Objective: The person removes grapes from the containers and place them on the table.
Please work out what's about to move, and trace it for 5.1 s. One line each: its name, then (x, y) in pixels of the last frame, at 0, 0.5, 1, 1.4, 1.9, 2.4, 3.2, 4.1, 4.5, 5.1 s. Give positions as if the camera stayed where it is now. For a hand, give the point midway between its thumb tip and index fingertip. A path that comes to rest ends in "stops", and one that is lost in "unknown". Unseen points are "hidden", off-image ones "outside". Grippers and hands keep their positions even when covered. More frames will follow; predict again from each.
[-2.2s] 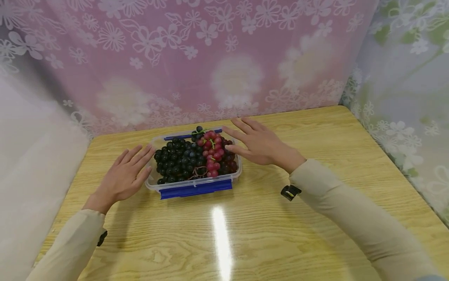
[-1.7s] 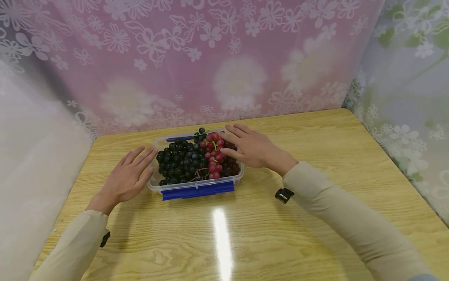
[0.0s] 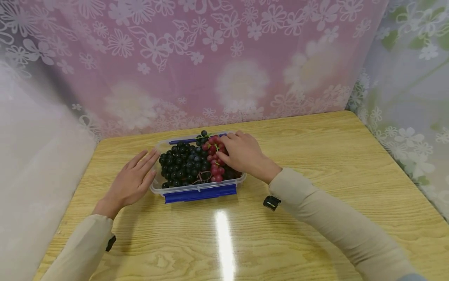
light red grape bunch: (215, 156) (215, 156) (213, 157) (213, 158) (214, 157) (217, 152) (241, 139) (258, 157) (256, 161) (254, 161)
right hand: (223, 147) (224, 146) (221, 147) (222, 151) (223, 147) (226, 138) (253, 126) (266, 146) (264, 151) (260, 152)

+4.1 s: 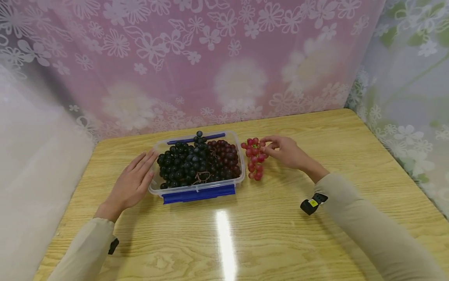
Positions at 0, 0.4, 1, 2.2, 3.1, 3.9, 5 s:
light red grape bunch: (255, 157) (254, 161) (252, 162) (251, 168) stops
right hand: (265, 145) (263, 150) (259, 152) (263, 144) (243, 144) (231, 153) (229, 162)

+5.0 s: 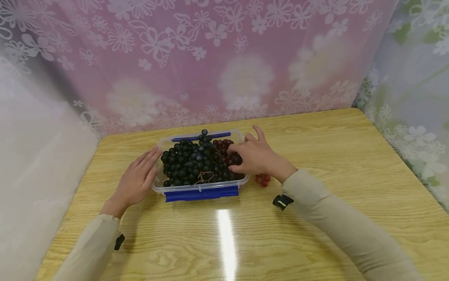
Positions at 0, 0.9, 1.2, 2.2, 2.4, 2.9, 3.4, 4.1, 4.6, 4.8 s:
dark maroon grape bunch: (227, 156) (228, 155) (228, 155) (231, 143) (237, 140) (258, 130) (277, 133) (281, 152) (281, 158) (281, 160)
right hand: (233, 161) (235, 161) (234, 158) (238, 136) (245, 132) (269, 123) (287, 127) (286, 146) (285, 157) (286, 160)

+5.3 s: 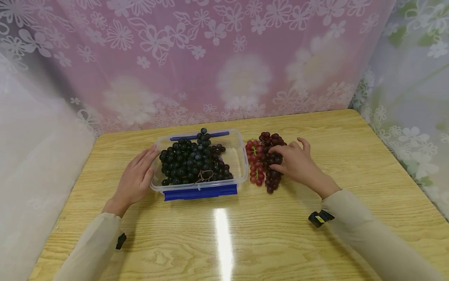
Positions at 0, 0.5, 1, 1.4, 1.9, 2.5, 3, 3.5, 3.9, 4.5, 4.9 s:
right hand: (274, 160) (274, 160) (274, 158) (283, 145) (278, 137) (262, 140) (246, 143) unknown

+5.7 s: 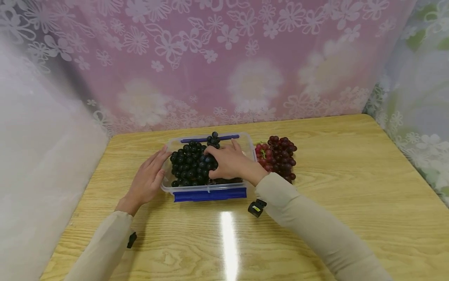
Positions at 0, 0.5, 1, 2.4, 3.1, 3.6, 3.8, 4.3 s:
small blue-black grape bunch: (209, 158) (210, 159) (210, 157) (225, 129) (271, 117) (305, 124) (307, 133) (307, 155)
right hand: (210, 163) (210, 163) (212, 159) (229, 123) (276, 113) (310, 120) (312, 129) (311, 154)

